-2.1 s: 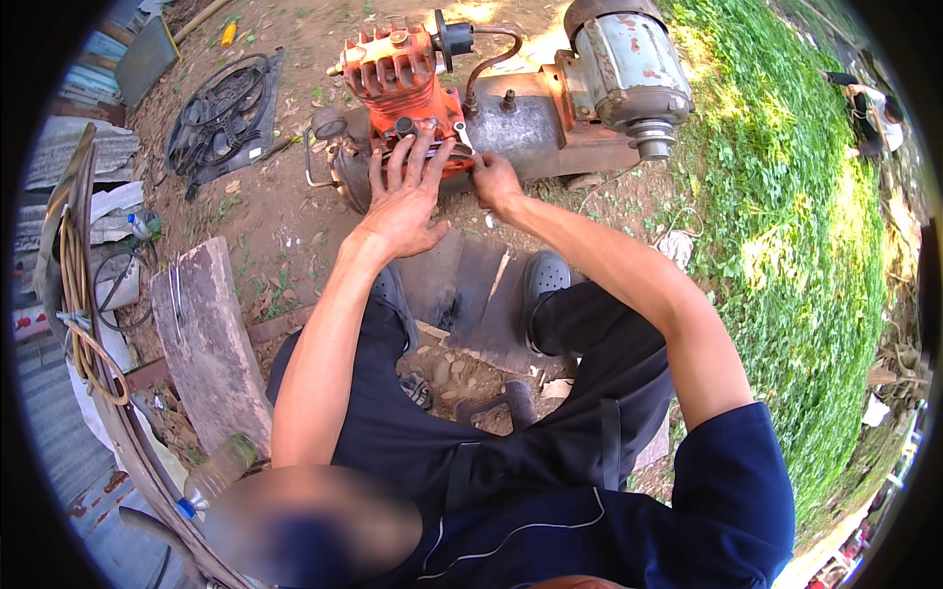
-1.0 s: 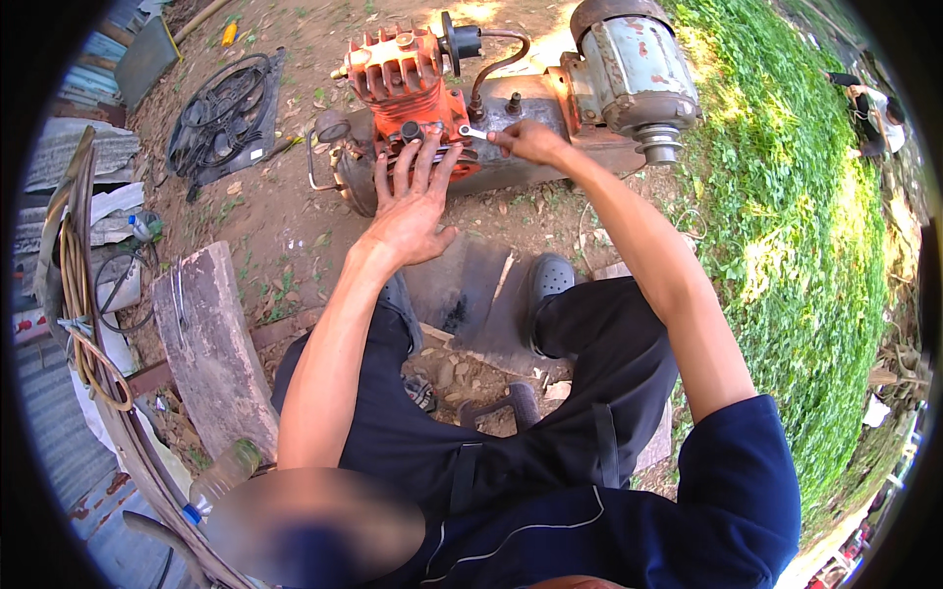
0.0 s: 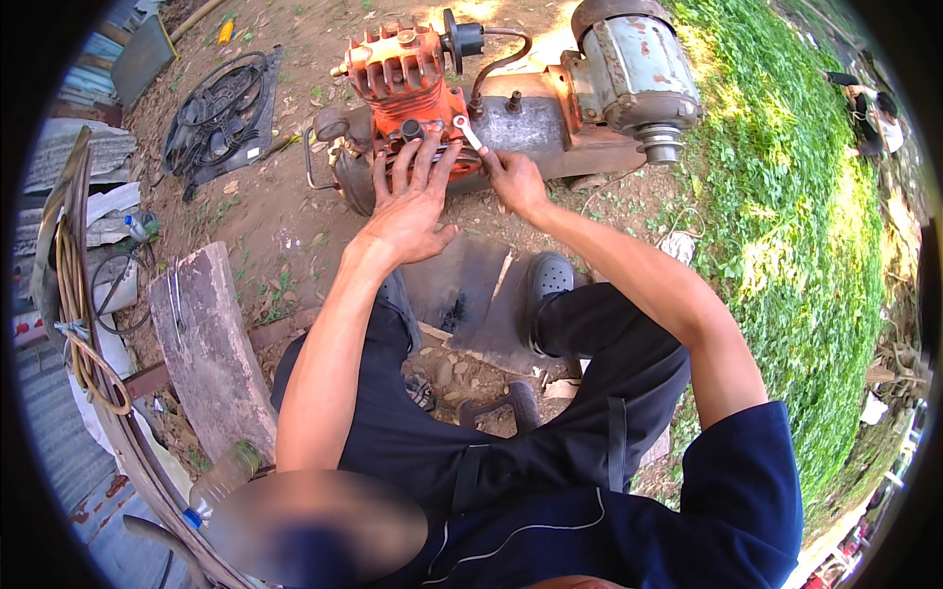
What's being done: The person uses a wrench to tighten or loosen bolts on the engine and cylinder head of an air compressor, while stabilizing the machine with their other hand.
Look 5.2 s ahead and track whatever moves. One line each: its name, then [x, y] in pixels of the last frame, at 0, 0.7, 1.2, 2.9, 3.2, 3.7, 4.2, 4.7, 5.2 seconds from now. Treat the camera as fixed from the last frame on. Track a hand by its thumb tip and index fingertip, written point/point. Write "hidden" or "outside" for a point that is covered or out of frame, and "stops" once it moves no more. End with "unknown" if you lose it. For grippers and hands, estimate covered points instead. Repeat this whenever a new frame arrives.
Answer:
silver combination wrench: [480, 149] [497, 129] [476, 159] [500, 132] [501, 129] [477, 156] [526, 141] [504, 148] [507, 135]
right hand: [482, 148]/[485, 176] [493, 131]/[517, 142] [477, 151]/[468, 182] [500, 130]/[524, 152] [495, 129]/[520, 146] [479, 152]/[469, 182] [527, 154]/[532, 155] [512, 155]/[518, 164] [499, 133]/[524, 157]

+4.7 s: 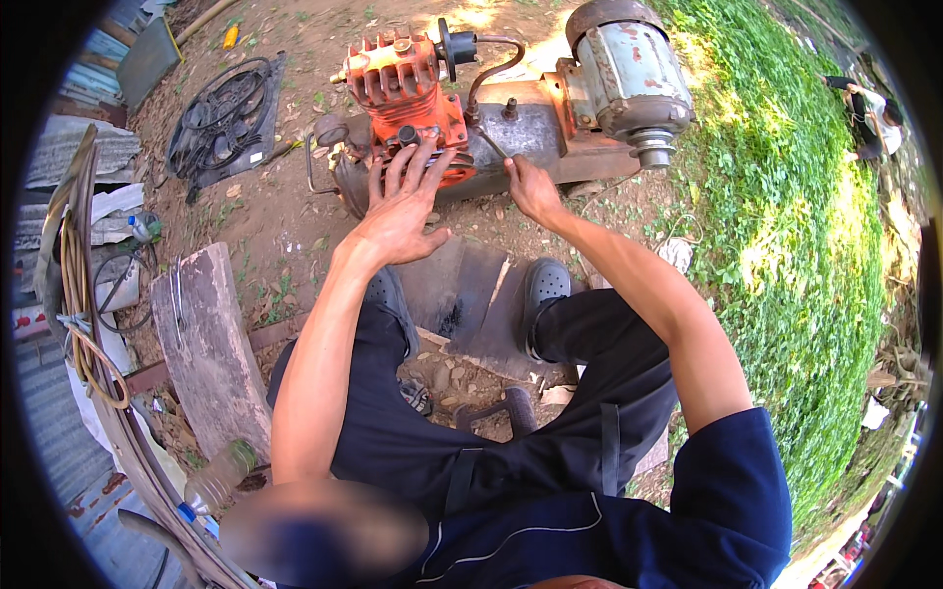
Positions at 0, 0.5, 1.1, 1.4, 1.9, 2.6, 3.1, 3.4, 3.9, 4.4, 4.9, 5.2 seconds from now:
silver combination wrench: [501, 155] [504, 142] [495, 142] [488, 147] [482, 159] [495, 145] [485, 159] [490, 164] [481, 172] [498, 175] [507, 145] [506, 144]
right hand: [508, 161]/[515, 170] [496, 140]/[520, 164] [490, 141]/[519, 163] [487, 145]/[510, 172] [485, 158]/[486, 185] [490, 145]/[512, 162] [483, 160]/[494, 177] [493, 169]/[501, 192] [486, 181]/[479, 210] [504, 178]/[497, 210] [509, 145]/[540, 170] [508, 143]/[546, 168]

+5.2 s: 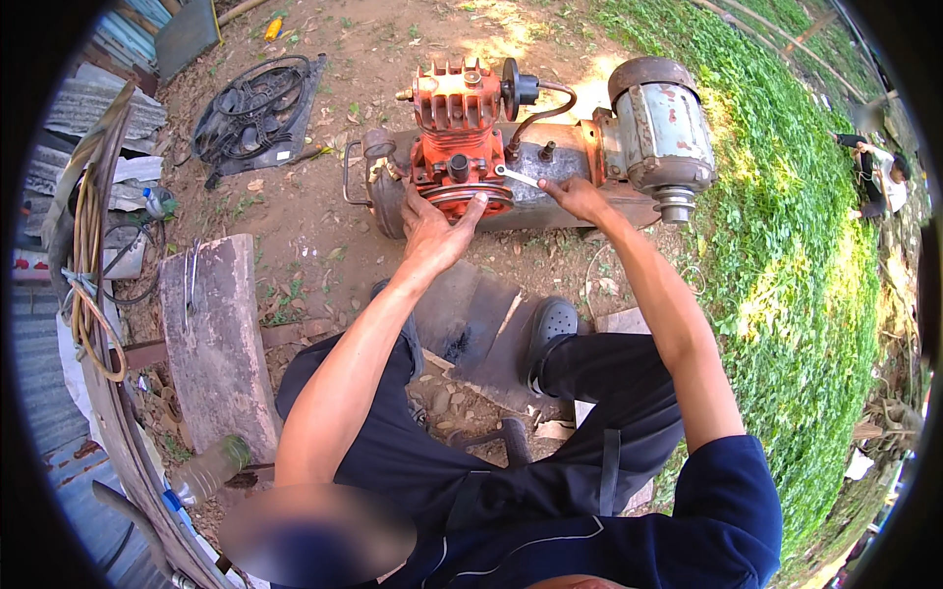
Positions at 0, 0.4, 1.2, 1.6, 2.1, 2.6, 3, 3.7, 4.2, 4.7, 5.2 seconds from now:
silver combination wrench: [535, 183] [536, 187] [538, 197] [536, 178] [534, 177] [536, 175] [531, 185] [515, 193] [515, 193] [509, 194] [544, 191]
right hand: [537, 182]/[568, 210] [532, 193]/[555, 206] [532, 201]/[561, 218] [536, 184]/[569, 195] [536, 184]/[564, 195] [536, 184]/[565, 191] [529, 193]/[559, 211] [511, 193]/[533, 224] [514, 192]/[529, 222] [512, 196]/[519, 218] [540, 193]/[556, 211]

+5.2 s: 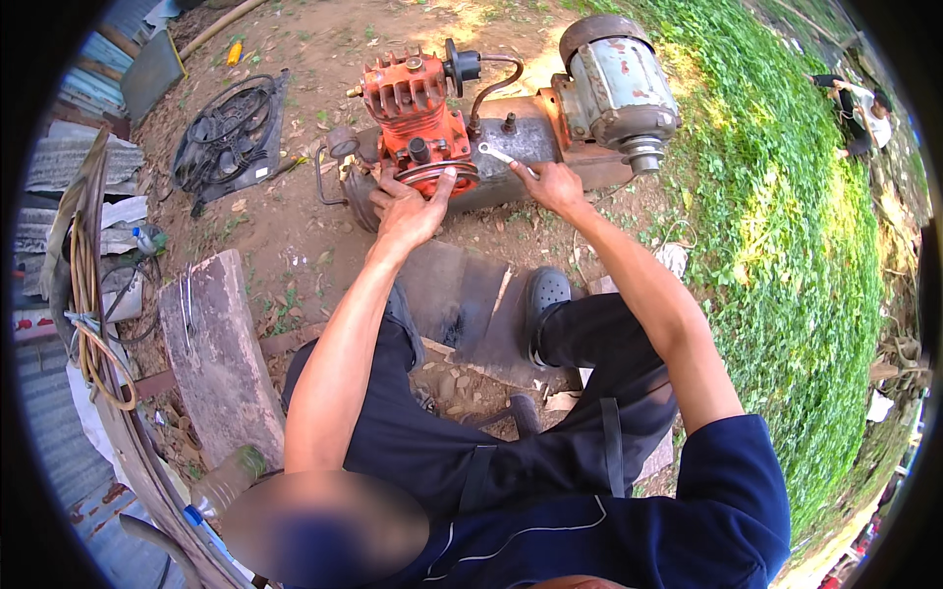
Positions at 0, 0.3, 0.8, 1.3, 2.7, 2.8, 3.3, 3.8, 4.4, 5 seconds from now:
silver combination wrench: [514, 163] [505, 149] [494, 146] [501, 147] [499, 144] [498, 142] [499, 145] [502, 144] [500, 154] [506, 138]
left hand: [454, 175]/[378, 171] [453, 177]/[377, 173] [454, 179]/[379, 178] [456, 180]/[380, 174] [472, 179]/[415, 99] stops
right hand: [510, 165]/[531, 181] [499, 153]/[529, 162] [492, 147]/[523, 148] [496, 151]/[521, 150] [489, 170]/[518, 136] [488, 169]/[516, 135] [486, 171]/[516, 133] [499, 148]/[520, 140] [497, 159]/[520, 161] [503, 151]/[525, 163]

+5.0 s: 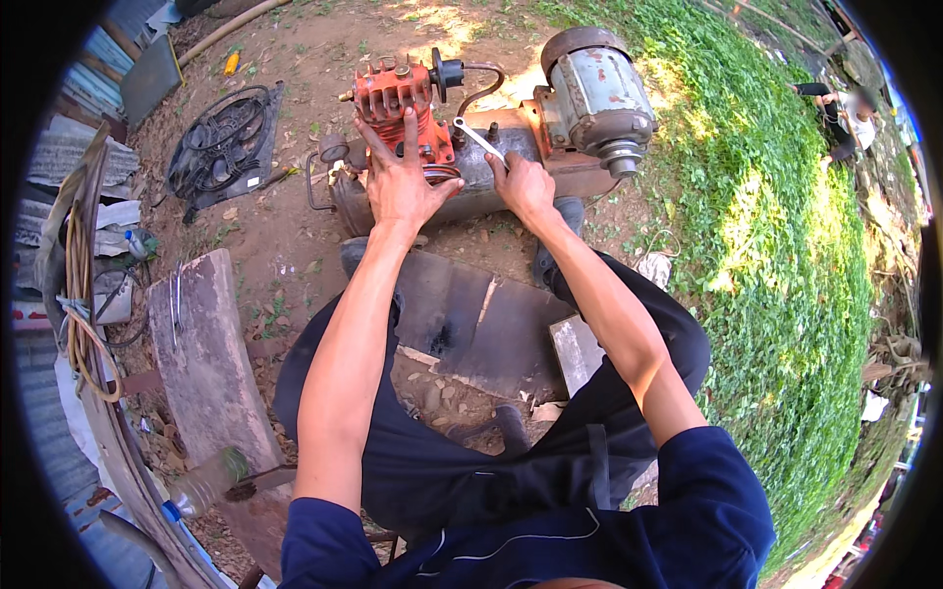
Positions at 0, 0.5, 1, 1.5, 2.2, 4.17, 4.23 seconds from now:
silver combination wrench: [489, 149] [478, 160] [483, 157] [478, 150] [478, 156] [479, 176] [477, 178]
right hand: [487, 160]/[508, 173] [476, 161]/[506, 163] [483, 157]/[510, 159] [477, 152]/[502, 148] [474, 159]/[507, 157] [480, 176]/[494, 204] [480, 179]/[494, 204]

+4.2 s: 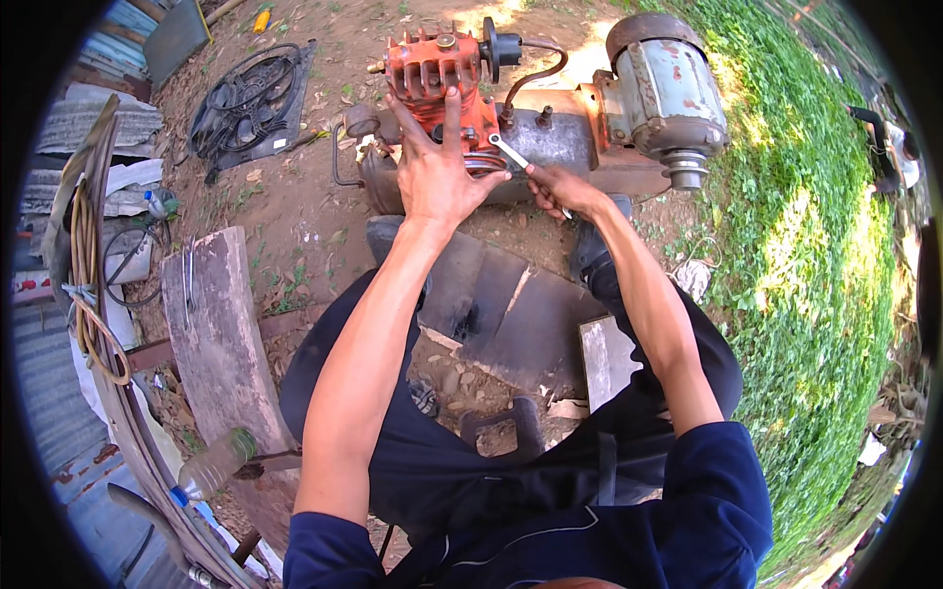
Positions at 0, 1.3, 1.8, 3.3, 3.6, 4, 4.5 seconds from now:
silver combination wrench: [523, 163] [537, 146] [532, 139] [526, 154] [532, 146] [529, 136] [527, 138]
right hand: [527, 166]/[540, 194] [540, 146]/[570, 167] [539, 139]/[575, 146] [525, 161]/[547, 181] [532, 148]/[568, 158] [531, 136]/[563, 135] [524, 139]/[564, 145]

